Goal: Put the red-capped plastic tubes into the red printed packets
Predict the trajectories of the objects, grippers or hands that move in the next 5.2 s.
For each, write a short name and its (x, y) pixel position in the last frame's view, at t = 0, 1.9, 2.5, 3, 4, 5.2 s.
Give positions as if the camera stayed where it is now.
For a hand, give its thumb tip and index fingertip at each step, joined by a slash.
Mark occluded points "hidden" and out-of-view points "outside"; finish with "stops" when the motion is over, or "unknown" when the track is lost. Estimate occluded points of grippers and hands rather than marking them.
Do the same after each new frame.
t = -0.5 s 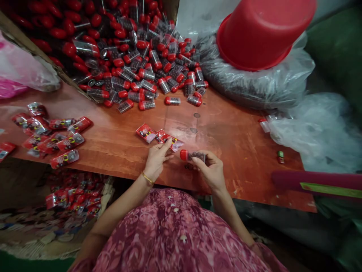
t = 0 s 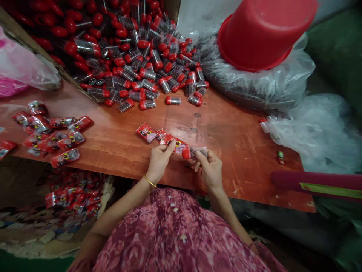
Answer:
red-capped clear plastic tube: (173, 100) (169, 104) (178, 130) (181, 129) (184, 135) (181, 158)
red printed packet: (147, 132) (147, 132) (148, 132) (151, 130) (160, 137) (160, 142)
right hand: (196, 151)/(195, 154) (168, 105)/(168, 101) (176, 137)/(180, 126) (156, 129)/(154, 136) (185, 137)/(187, 137) (182, 158)/(183, 154)

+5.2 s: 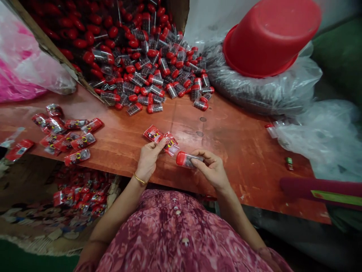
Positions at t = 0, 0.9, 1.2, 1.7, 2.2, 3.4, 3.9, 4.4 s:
red-capped clear plastic tube: (189, 160) (187, 147) (183, 146) (176, 148) (189, 144) (192, 151) (190, 150) (191, 145)
red printed packet: (169, 144) (171, 142) (167, 140) (166, 140) (175, 133) (171, 135) (175, 137) (176, 132)
left hand: (168, 139)/(167, 144) (183, 150)/(180, 148) (178, 144)/(177, 147) (183, 140)/(183, 142) (182, 141)/(182, 141) (176, 133)/(173, 137) (184, 139)/(179, 140) (181, 138)/(182, 141)
right hand: (190, 160)/(190, 157) (187, 148)/(187, 147) (181, 148)/(180, 148) (180, 148)/(176, 150) (188, 145)/(186, 144) (193, 151)/(194, 149) (190, 151)/(191, 147) (189, 146)/(190, 144)

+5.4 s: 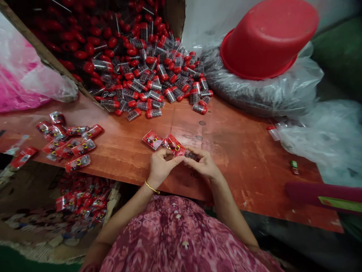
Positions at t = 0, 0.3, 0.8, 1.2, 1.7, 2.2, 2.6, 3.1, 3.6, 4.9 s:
red-capped clear plastic tube: (189, 154) (191, 154) (190, 155) (190, 155) (191, 155) (190, 157) (187, 158) (190, 154) (193, 155) (198, 154)
red printed packet: (175, 146) (176, 144) (178, 143) (178, 142) (181, 144) (182, 149) (173, 148) (184, 145) (188, 143) (195, 146)
left hand: (184, 157)/(178, 155) (183, 155)/(180, 156) (180, 152)/(181, 154) (179, 153)/(179, 155) (188, 153)/(189, 157) (188, 155)/(190, 158) (187, 153)/(185, 155) (193, 152)/(195, 158) (194, 150)/(191, 155) (201, 153)/(199, 160)
right hand: (183, 159)/(179, 149) (184, 157)/(182, 147) (187, 156)/(185, 148) (185, 157)/(184, 148) (188, 157)/(188, 148) (188, 159)/(189, 154) (187, 163)/(188, 151) (193, 159)/(192, 150) (196, 157)/(193, 157) (201, 161)/(196, 157)

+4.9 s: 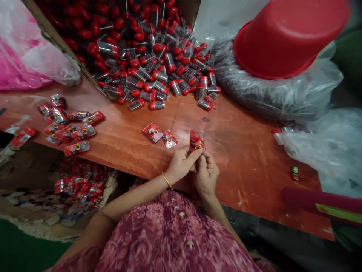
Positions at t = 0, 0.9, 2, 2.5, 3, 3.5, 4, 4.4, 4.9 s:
red-capped clear plastic tube: (198, 150) (199, 147) (206, 149) (186, 160) (196, 151) (207, 142) (206, 141) (207, 140) (210, 159)
red printed packet: (196, 141) (199, 146) (210, 143) (180, 129) (185, 144) (191, 162) (195, 154) (184, 151) (183, 151)
left hand: (201, 149)/(199, 156) (195, 152)/(196, 145) (196, 153)/(198, 141) (180, 125)/(177, 139) (190, 143)/(186, 147) (191, 160)/(189, 165) (196, 159)/(192, 155) (186, 149)/(181, 151) (184, 149)/(180, 154)
right hand: (201, 157)/(196, 153) (198, 151)/(195, 150) (197, 152)/(196, 150) (182, 164)/(184, 164) unknown

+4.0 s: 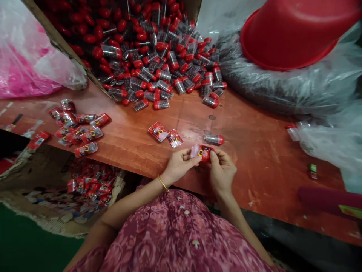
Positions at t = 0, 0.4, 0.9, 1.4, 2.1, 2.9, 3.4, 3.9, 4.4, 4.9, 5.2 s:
red-capped clear plastic tube: (213, 140) (214, 138) (217, 158) (214, 160) (206, 164) (202, 160) (201, 157) (198, 156) (203, 151) (203, 147) (203, 147)
red printed packet: (201, 153) (191, 150) (190, 150) (190, 151) (188, 153) (182, 149) (182, 147) (177, 149) (167, 146) (182, 151) (180, 151)
left hand: (203, 158)/(199, 154) (192, 148)/(187, 151) (190, 148)/(186, 153) (190, 148)/(185, 153) (187, 150)/(185, 155) (193, 152)/(190, 152) (194, 152)/(194, 151) (192, 154)/(192, 150) (170, 139)/(182, 135) (192, 150)/(196, 148) (180, 149)/(178, 151)
right hand: (211, 153)/(210, 153) (213, 141)/(216, 134) (214, 157)/(217, 153) (208, 159)/(211, 156) (202, 163)/(201, 161) (196, 162)/(198, 156) (194, 159)/(195, 154) (192, 158)/(190, 148) (198, 151)/(199, 144) (191, 153)/(186, 158) (195, 151)/(192, 152)

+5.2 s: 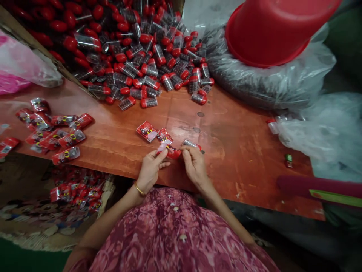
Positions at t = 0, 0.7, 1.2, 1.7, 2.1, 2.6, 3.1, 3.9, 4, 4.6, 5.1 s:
red-capped clear plastic tube: (192, 145) (191, 156) (187, 159) (169, 149) (166, 149) (94, 147) (87, 150) stops
red printed packet: (170, 151) (169, 147) (170, 149) (164, 146) (163, 147) (94, 147) (87, 150) stops
red-capped clear plastic tube: (199, 98) (199, 98) (199, 98) (199, 98) (199, 98) (197, 98) (184, 133) (186, 131) (186, 131) (185, 127) (187, 137)
red printed packet: (147, 131) (147, 131) (147, 131) (147, 131) (147, 131) (147, 131) (149, 132) (158, 134) (160, 135) (159, 134) (161, 137)
left hand: (170, 150)/(168, 151) (168, 144)/(168, 148) (170, 146)/(168, 147) (171, 144)/(171, 147) (170, 151)/(173, 152) (103, 146)/(92, 142) (149, 134)/(147, 129) (158, 135)/(160, 136) (161, 137)/(162, 139) (162, 137)/(160, 138) (168, 139)/(164, 141)
right hand: (185, 150)/(182, 151) (192, 162)/(197, 158) (185, 162)/(190, 159) (176, 157)/(175, 149) (166, 157)/(165, 150) (193, 105)/(194, 98) (185, 136)/(186, 129) (164, 136)/(166, 146) (164, 139)/(164, 148) (187, 130)/(177, 128) (191, 143)/(191, 132)

